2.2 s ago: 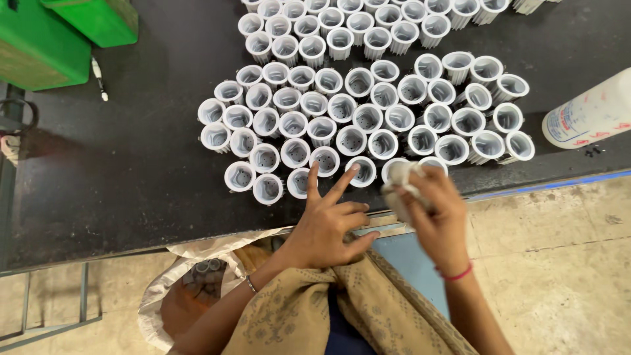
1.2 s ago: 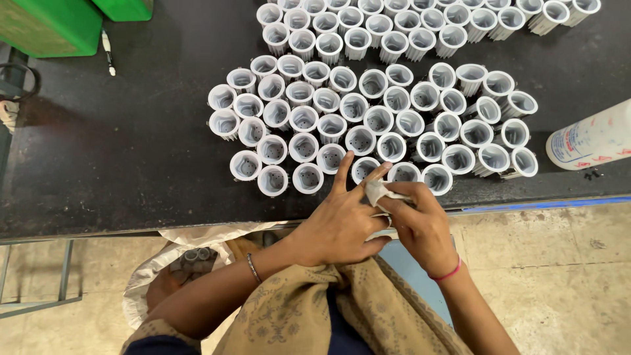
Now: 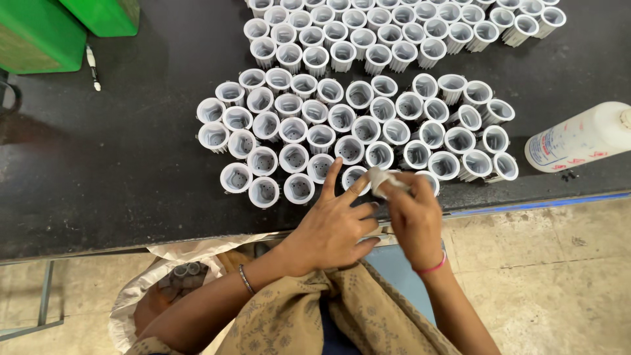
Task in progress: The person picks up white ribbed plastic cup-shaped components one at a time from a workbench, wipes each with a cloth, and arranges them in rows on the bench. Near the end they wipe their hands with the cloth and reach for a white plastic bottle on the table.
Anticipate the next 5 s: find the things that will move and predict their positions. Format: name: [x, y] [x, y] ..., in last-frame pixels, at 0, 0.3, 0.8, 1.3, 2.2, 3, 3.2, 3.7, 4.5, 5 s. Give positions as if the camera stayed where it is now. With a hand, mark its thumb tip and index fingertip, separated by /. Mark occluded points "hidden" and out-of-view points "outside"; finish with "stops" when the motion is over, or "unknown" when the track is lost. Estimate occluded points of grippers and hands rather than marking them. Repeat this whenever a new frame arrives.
off-white wiping cloth: [382, 181] [408, 171] [385, 198] [377, 197] [379, 189] [376, 191] [379, 191] [373, 192] [377, 189] [372, 191]
left hand: [376, 244]/[369, 231] [375, 242]/[364, 231] [366, 236]/[361, 225] [364, 233]/[362, 224] [368, 240]/[375, 217] [369, 243]/[373, 218] [369, 245]/[371, 226] [373, 245]/[377, 221] [374, 239]/[378, 222] [376, 239]/[380, 219]
right hand: [392, 200]/[380, 186] [409, 185]/[406, 171] [406, 180]/[390, 173] [388, 185]/[377, 176] [392, 178]/[375, 176] [388, 180]/[371, 177] [395, 176]/[377, 179] [383, 183]/[373, 182] [394, 175]/[374, 179] [384, 182]/[370, 174]

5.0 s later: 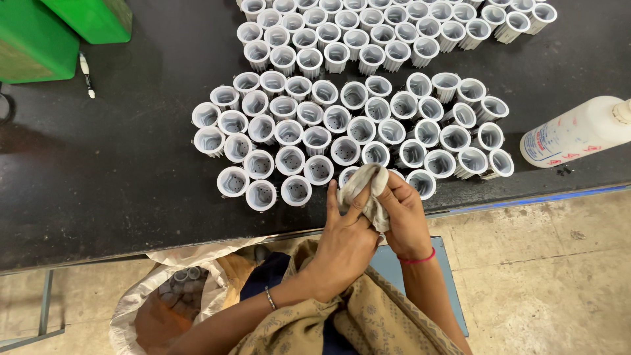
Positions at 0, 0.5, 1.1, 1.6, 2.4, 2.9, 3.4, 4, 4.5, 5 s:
off-white wiping cloth: [369, 191] [379, 195] [370, 176] [369, 177] [368, 174] [351, 178] [356, 183] [358, 184] stops
left hand: [374, 239]/[378, 219] [384, 256]/[380, 248] [400, 271]/[377, 186] [396, 267]/[372, 180] [397, 272]/[375, 182] [344, 226]/[332, 142] [312, 197]/[327, 133] [314, 191]/[334, 133] [323, 192]/[342, 138] [311, 178]/[341, 132]
right hand: [380, 182]/[366, 174] [390, 179]/[376, 178] [370, 180]/[365, 172] [375, 178]/[363, 171] [380, 164]/[364, 174] [348, 186]/[343, 169] [354, 183]/[349, 164] [359, 180]/[353, 169] [360, 169]/[353, 161] [351, 178]/[349, 170]

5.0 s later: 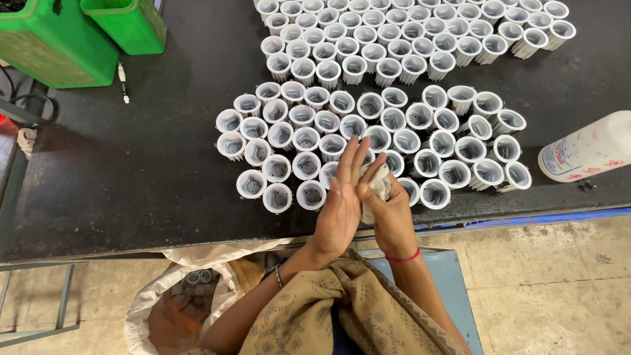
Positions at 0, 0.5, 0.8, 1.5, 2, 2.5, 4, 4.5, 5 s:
off-white wiping cloth: [376, 187] [376, 177] [350, 192] [344, 190] [338, 189] [332, 213] [349, 214] [366, 220] [361, 225]
left hand: [328, 180]/[357, 138] [302, 165]/[332, 126] [308, 173]/[336, 128] [303, 172]/[331, 120] [291, 167]/[327, 120] [273, 156]/[328, 121] [355, 182]/[354, 151] [356, 186]/[353, 152] [375, 202]/[345, 149]
right hand: [366, 184]/[363, 177] [377, 188]/[375, 168] [363, 212]/[352, 190] [355, 213]/[342, 187] [351, 213]/[338, 188] [349, 224]/[332, 202] [355, 194]/[345, 186] [363, 201]/[356, 194] [366, 196]/[355, 198]

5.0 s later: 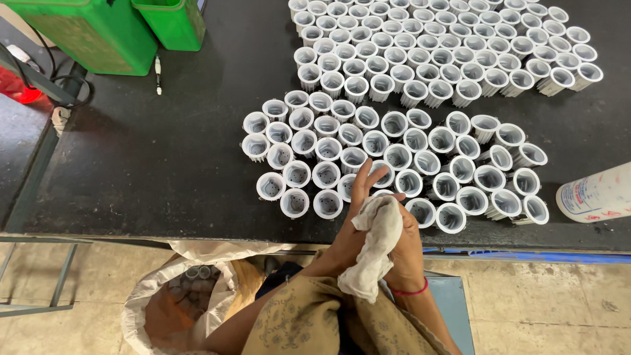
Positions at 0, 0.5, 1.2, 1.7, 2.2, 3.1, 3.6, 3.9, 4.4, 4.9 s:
off-white wiping cloth: [376, 240] [375, 240] [363, 236] [376, 232] [388, 232] [396, 244] [393, 240] [386, 236] [403, 221] [355, 225]
left hand: [393, 218]/[368, 163] [388, 222]/[352, 154] [376, 187]/[381, 174] [382, 208]/[399, 196] [388, 212]/[385, 188] [390, 216]/[342, 149] [390, 221]/[337, 144] [390, 217]/[337, 147] [364, 224]/[328, 136] [351, 218]/[355, 152]
right hand: [383, 212]/[372, 212] [394, 209]/[377, 209] [383, 206]/[371, 190] [382, 199]/[369, 194] [396, 196]/[378, 196] [399, 203]/[384, 220] [404, 203]/[383, 207] [401, 204]/[384, 204] [385, 215]/[397, 194] [364, 215]/[352, 214]

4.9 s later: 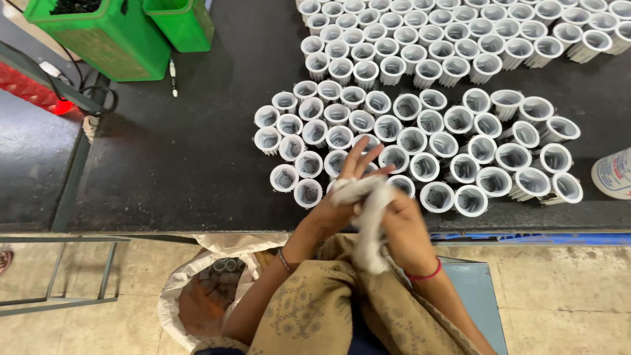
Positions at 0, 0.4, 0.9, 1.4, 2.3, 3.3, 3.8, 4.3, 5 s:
off-white wiping cloth: [369, 212] [371, 234] [375, 235] [379, 230] [378, 173] [316, 163] [288, 161] [273, 163] [219, 183]
left hand: [362, 204]/[365, 138] [381, 208]/[393, 161] [387, 205]/[395, 157] [391, 212]/[388, 153] [318, 172]/[357, 130] [307, 149]/[307, 123] [285, 151]/[286, 120] [239, 163]/[263, 108] [190, 161]/[236, 116]
right hand: [378, 202]/[366, 201] [374, 230]/[362, 224] [374, 221]/[368, 224] [389, 199]/[378, 207] [383, 163]/[372, 158] [318, 150]/[310, 143] [292, 147]/[284, 145] [285, 133]/[277, 136] [227, 171]/[216, 163]

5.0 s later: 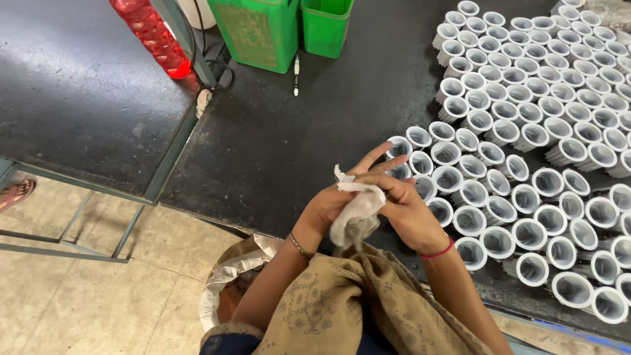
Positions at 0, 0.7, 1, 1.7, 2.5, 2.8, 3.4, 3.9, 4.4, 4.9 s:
off-white wiping cloth: [357, 209] [367, 203] [404, 186] [373, 187] [378, 167] [349, 175] [369, 193] [356, 194] [366, 192] [378, 180]
left hand: [363, 188]/[393, 145] [369, 185]/[379, 140] [319, 164]/[362, 136] [367, 164]/[356, 137] [375, 183]/[374, 171] [344, 162]/[355, 165] [365, 188]/[374, 186] [360, 173]/[354, 156] [366, 176]/[374, 171] [381, 172]/[384, 151]
right hand: [369, 200]/[358, 187] [390, 183]/[377, 177] [431, 171]/[417, 163] [371, 179]/[363, 168] [381, 168]/[387, 148] [380, 170]/[403, 143] [383, 160]/[395, 137] [362, 158]/[385, 129] [372, 164]/[375, 136] [380, 149]/[408, 118]

